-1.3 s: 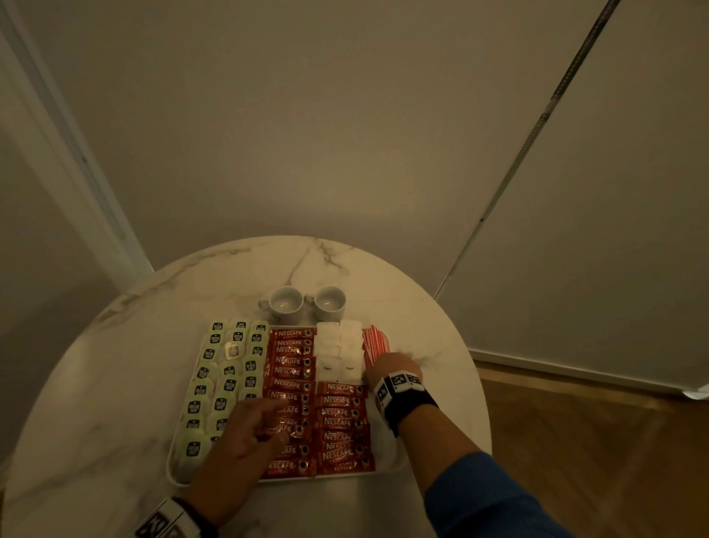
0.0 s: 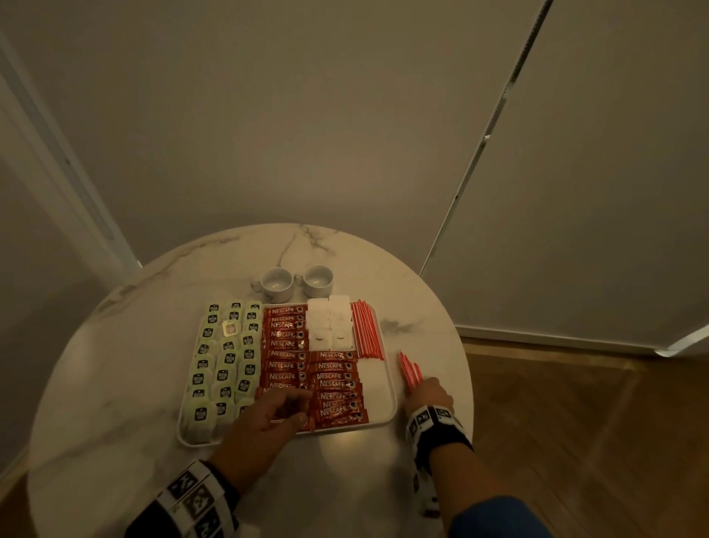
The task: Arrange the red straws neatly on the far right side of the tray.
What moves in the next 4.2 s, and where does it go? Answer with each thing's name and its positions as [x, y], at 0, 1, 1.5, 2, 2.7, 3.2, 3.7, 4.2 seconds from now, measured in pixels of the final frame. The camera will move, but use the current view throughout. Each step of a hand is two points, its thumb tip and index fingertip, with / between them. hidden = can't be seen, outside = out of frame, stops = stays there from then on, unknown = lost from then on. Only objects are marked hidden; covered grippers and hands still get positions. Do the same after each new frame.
bunch of red straws: [411, 374] [403, 375] [360, 397] [316, 458] [327, 434] [380, 379] [373, 374] [379, 392]
left hand: [301, 419]/[312, 400] [302, 417]/[310, 399] [353, 438]/[330, 367] [336, 479]/[337, 453] [343, 443]/[343, 429] [291, 360]/[282, 333] [285, 386]/[286, 362] [373, 442]/[385, 437]
right hand: [416, 391]/[419, 394] [406, 393]/[408, 399] [340, 403]/[340, 378] [311, 468]/[308, 443] [317, 455]/[308, 446] [382, 392]/[387, 394] [371, 381]/[383, 380] [385, 406]/[396, 388]

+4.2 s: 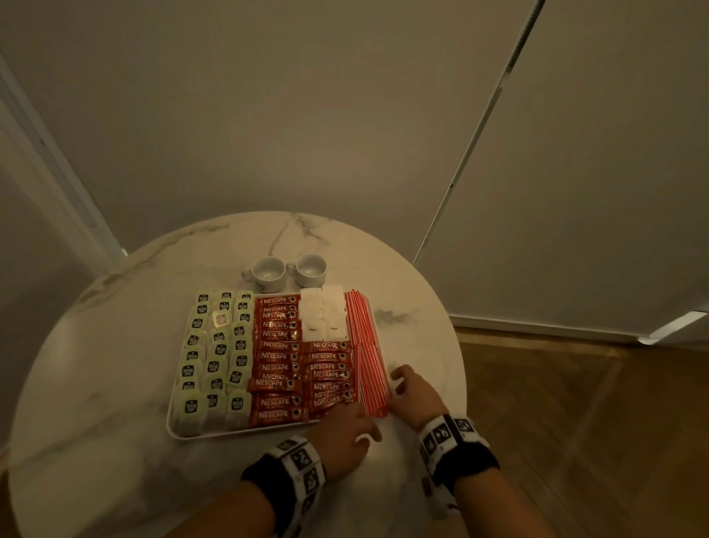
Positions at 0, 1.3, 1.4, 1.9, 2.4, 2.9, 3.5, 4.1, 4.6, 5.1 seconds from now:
bunch of red straws: [372, 380] [372, 380] [372, 380] [372, 380] [372, 380] [371, 455] [368, 450] hidden hidden hidden
white tray of tea and coffee packets: [278, 358] [278, 358] [278, 358] [282, 367] [278, 421] [275, 425] [273, 424] [283, 400] stops
small white cup: [268, 273] [268, 273] [268, 273] [268, 273] [268, 273] [268, 273] [268, 273] [273, 269] [275, 281] [274, 312]
small white cup: [310, 270] [310, 270] [310, 270] [310, 270] [310, 270] [310, 270] [310, 270] [307, 268] [309, 278] [308, 311]
left hand: [368, 432]/[381, 427] [227, 351]/[226, 341] [188, 352]/[176, 348] [172, 355]/[184, 370] [158, 413]/[170, 425] [162, 409]/[178, 422] [166, 412]/[171, 423] [285, 277]/[259, 243] [285, 291]/[271, 260] [284, 322]/[273, 290]
right hand: [380, 396]/[391, 378] [385, 370]/[392, 362] [387, 362]/[385, 370] [379, 359]/[373, 367] [369, 438]/[375, 418] [357, 517]/[391, 412] [340, 500]/[389, 400] [302, 290]/[309, 240] [302, 290]/[304, 264] [301, 321]/[301, 290]

